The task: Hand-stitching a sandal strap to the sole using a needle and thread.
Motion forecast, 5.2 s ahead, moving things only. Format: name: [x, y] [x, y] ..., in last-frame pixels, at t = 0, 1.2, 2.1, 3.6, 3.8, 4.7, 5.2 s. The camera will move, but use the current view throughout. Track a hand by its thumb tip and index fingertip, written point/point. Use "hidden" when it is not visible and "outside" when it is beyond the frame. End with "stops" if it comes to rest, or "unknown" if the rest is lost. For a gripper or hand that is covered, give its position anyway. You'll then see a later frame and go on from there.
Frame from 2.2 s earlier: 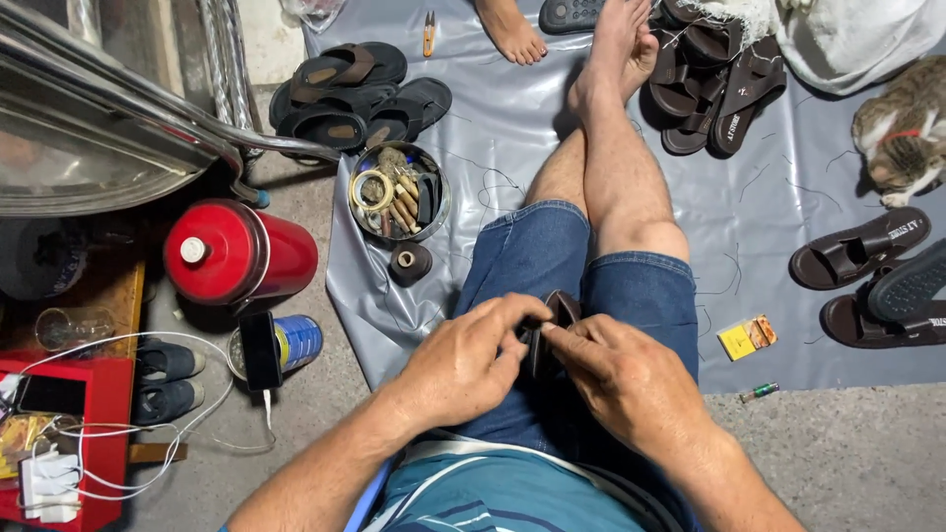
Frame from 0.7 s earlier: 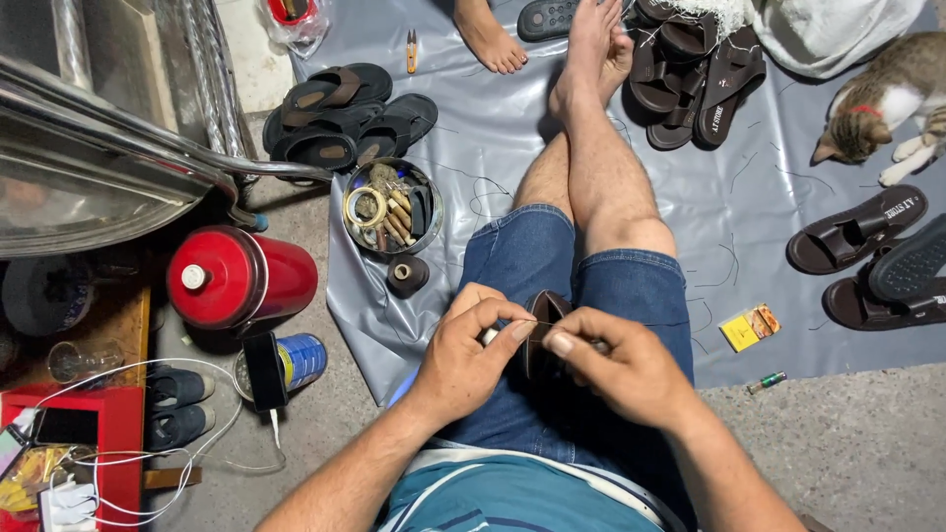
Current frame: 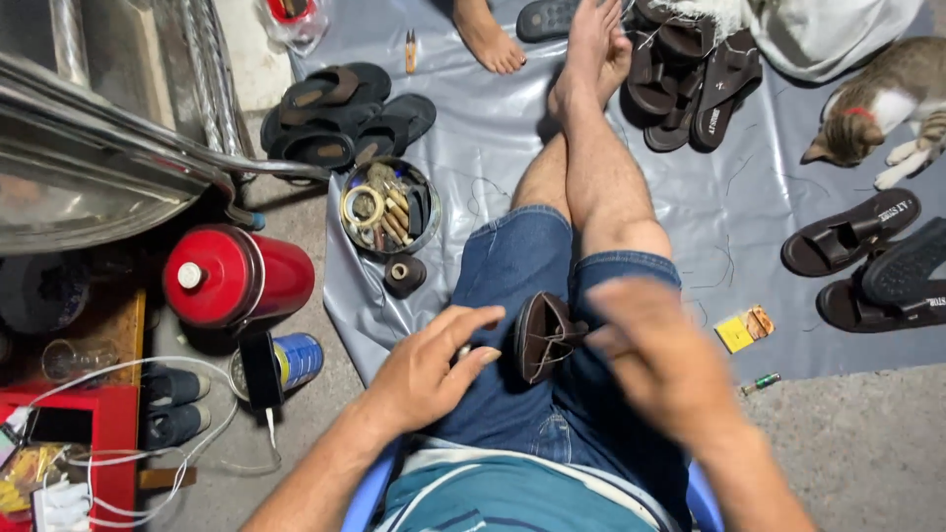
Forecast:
dark brown slide sandal: [544, 337] [557, 302] [539, 307] [536, 309] [533, 312] [542, 308] [544, 304]
stitching awl needle: hidden hidden hidden hidden [497, 346] [548, 338] [580, 333]
thin dark stitching thread: [559, 340] hidden hidden hidden hidden [540, 334] [526, 331]
left hand: [489, 355]/[500, 316] [530, 360]/[528, 287] [511, 349]/[514, 299] [471, 365]/[475, 352] [448, 365]/[461, 367] [513, 355]/[530, 317] [516, 331]/[519, 321]
right hand: [615, 329]/[614, 295] [548, 340]/[540, 325] [564, 347]/[520, 330] [555, 352]/[524, 327] [548, 351]/[518, 329] [639, 359]/[582, 315] [534, 338]/[529, 340]

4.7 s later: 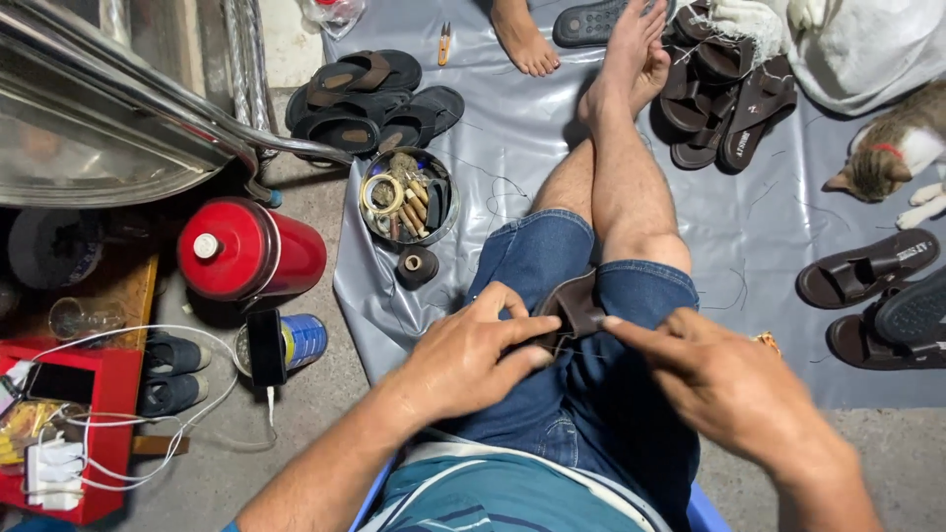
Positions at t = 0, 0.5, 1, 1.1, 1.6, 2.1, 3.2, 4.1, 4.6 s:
stitching awl needle: [576, 342] [610, 340] [818, 320] [772, 320] [576, 324] [572, 323] hidden hidden hidden
thin dark stitching thread: [568, 337] [555, 334] [577, 332] [597, 331] hidden hidden hidden [527, 348] [572, 340]
left hand: [540, 356]/[559, 319] [545, 332]/[548, 322] [521, 365]/[531, 357] [512, 360]/[523, 332] [500, 400]/[520, 368] [457, 289]/[463, 300] [551, 361]/[557, 322] [516, 361]/[516, 327] [557, 375]/[556, 332]
right hand: [666, 370]/[610, 321] [563, 341]/[558, 343] [825, 247]/[862, 268] [809, 266]/[836, 242] [567, 328]/[557, 316] [592, 350]/[570, 312] [586, 363]/[564, 339] [575, 374]/[544, 344] [649, 377]/[597, 333]

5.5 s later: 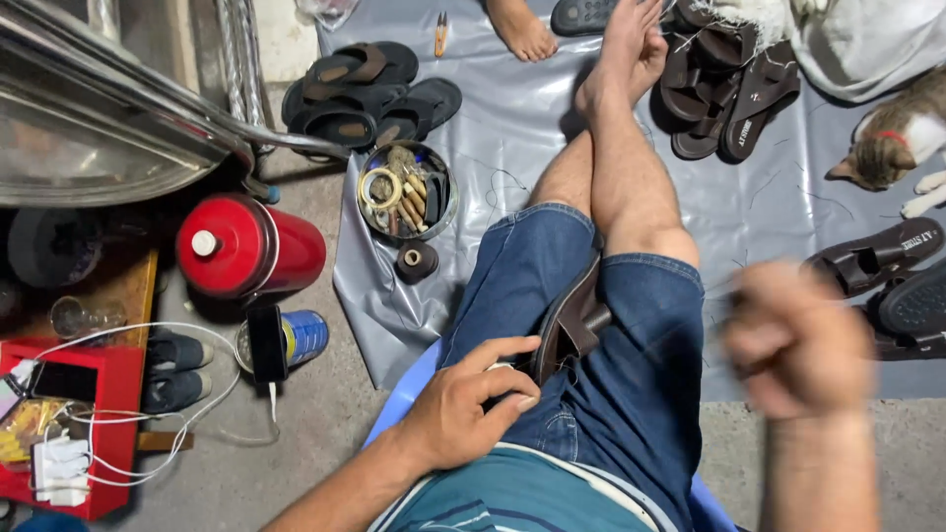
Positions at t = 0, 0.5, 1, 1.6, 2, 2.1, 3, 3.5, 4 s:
dark brown slide sandal: [569, 322] [572, 315] [560, 305] [562, 306] [563, 312] [558, 308] [578, 299] [572, 317] [565, 313]
stitching awl needle: hidden [570, 345] [570, 329] [565, 343] [558, 337] [549, 333] [543, 351] [540, 360] hidden
thin dark stitching thread: hidden hidden hidden [499, 334] hidden hidden hidden [522, 378] [638, 321]
left hand: [524, 397]/[534, 388] [503, 431]/[515, 441] [313, 362]/[346, 388] [498, 354]/[520, 331] [402, 276]/[402, 289] [434, 294]/[441, 270] [550, 375]/[553, 333] [492, 399]/[499, 394] [508, 375]/[529, 344]
right hand: [747, 299]/[736, 292] [566, 349]/[554, 336] [555, 325]/[545, 319] [550, 342]/[543, 332] [600, 366]/[557, 330] [593, 360]/[551, 329] [575, 373]/[556, 353] [577, 383]/[553, 356] [566, 383]/[539, 352]

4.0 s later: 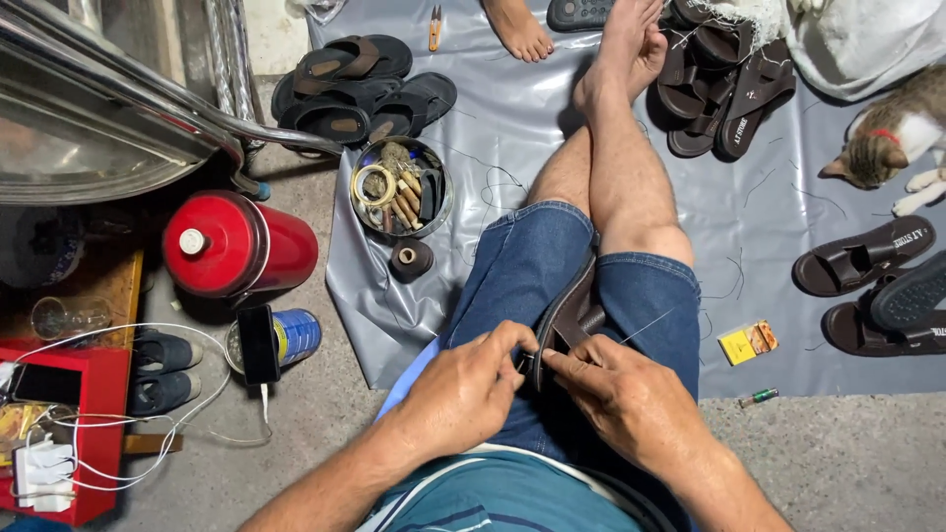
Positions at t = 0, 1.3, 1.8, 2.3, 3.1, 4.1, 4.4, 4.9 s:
stitching awl needle: hidden hidden [574, 359] [578, 345] [557, 352] [543, 390] hidden hidden
thin dark stitching thread: [645, 327] [568, 383] [554, 392] hidden hidden hidden hidden hidden
left hand: [511, 382]/[533, 350] [529, 394]/[537, 388] [502, 377]/[516, 366] [522, 370]/[531, 337] [537, 368]/[549, 325] [525, 406]/[529, 382] [506, 425]/[510, 423] [506, 398]/[554, 372]
right hand: [570, 389]/[542, 358] [620, 359]/[609, 361] [571, 369]/[566, 346] [563, 343]/[554, 337] [601, 368]/[551, 343] [579, 418]/[556, 387] [573, 412]/[549, 385] [590, 425]/[554, 383]

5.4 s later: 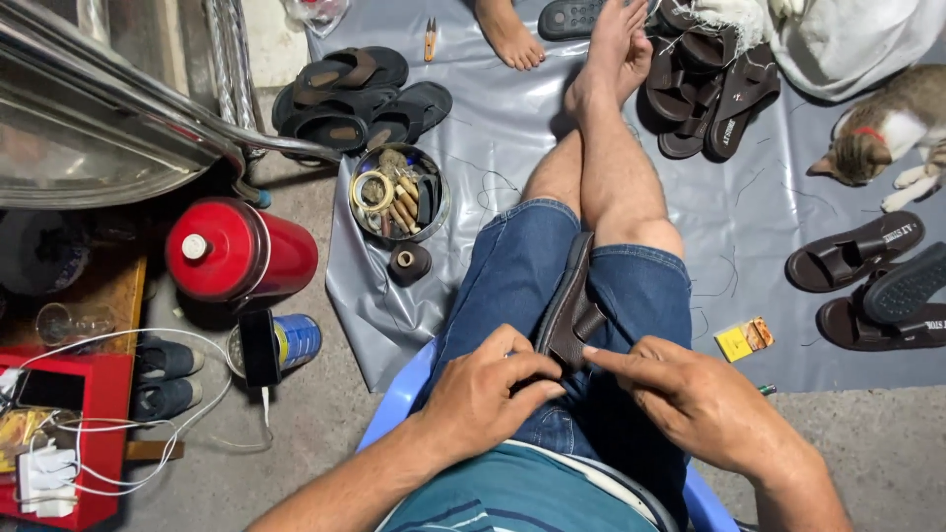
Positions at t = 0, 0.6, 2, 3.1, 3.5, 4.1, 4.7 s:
stitching awl needle: hidden [593, 384] [582, 361] [553, 367] hidden hidden hidden
left hand: [557, 389]/[560, 369] [532, 370]/[537, 369] [502, 457]/[515, 463] [534, 387]/[546, 332] [534, 387]/[547, 339] [539, 387]/[542, 332] [515, 375]/[519, 368]
right hand: [640, 388]/[585, 348] [561, 377]/[562, 387] [560, 362]/[553, 359] [596, 381]/[550, 359] [595, 390]/[548, 357] [562, 380]/[548, 361] [567, 391]/[541, 362]

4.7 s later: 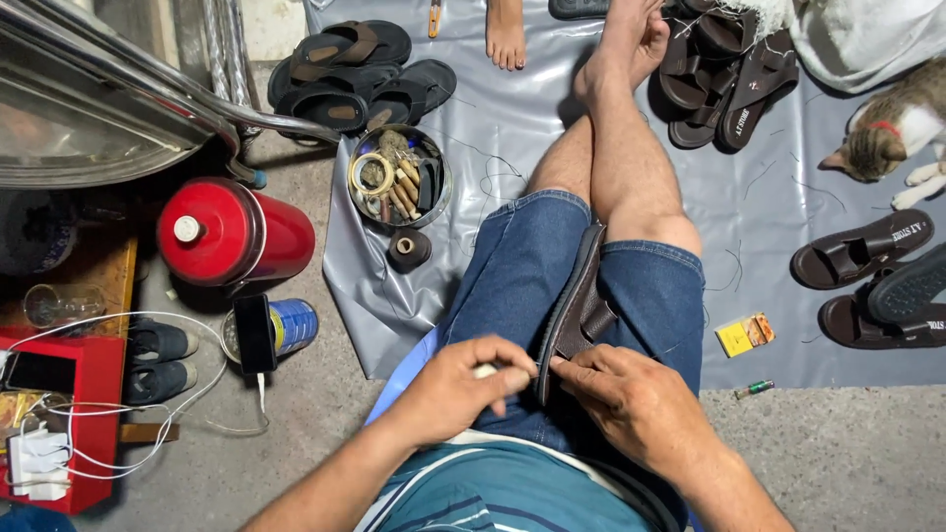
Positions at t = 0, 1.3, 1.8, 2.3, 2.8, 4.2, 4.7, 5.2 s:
stitching awl needle: hidden [574, 377] [580, 369] [587, 362] [592, 380] hidden hidden hidden
thin dark stitching thread: hidden hidden [589, 362] hidden hidden hidden [663, 354] [668, 367]
left hand: [521, 377]/[525, 370] [542, 389]/[549, 380] [514, 380]/[527, 342] [534, 407]/[541, 345] [439, 317]/[438, 329] [532, 393]/[532, 367] [522, 379]/[533, 376] [508, 391]/[549, 362]
right hand: [574, 394]/[549, 364] [568, 381]/[577, 378] [639, 365]/[633, 328] [572, 356]/[564, 355] [607, 407]/[584, 357] [563, 374]/[551, 353] [572, 386]/[547, 356] [573, 405]/[542, 360]

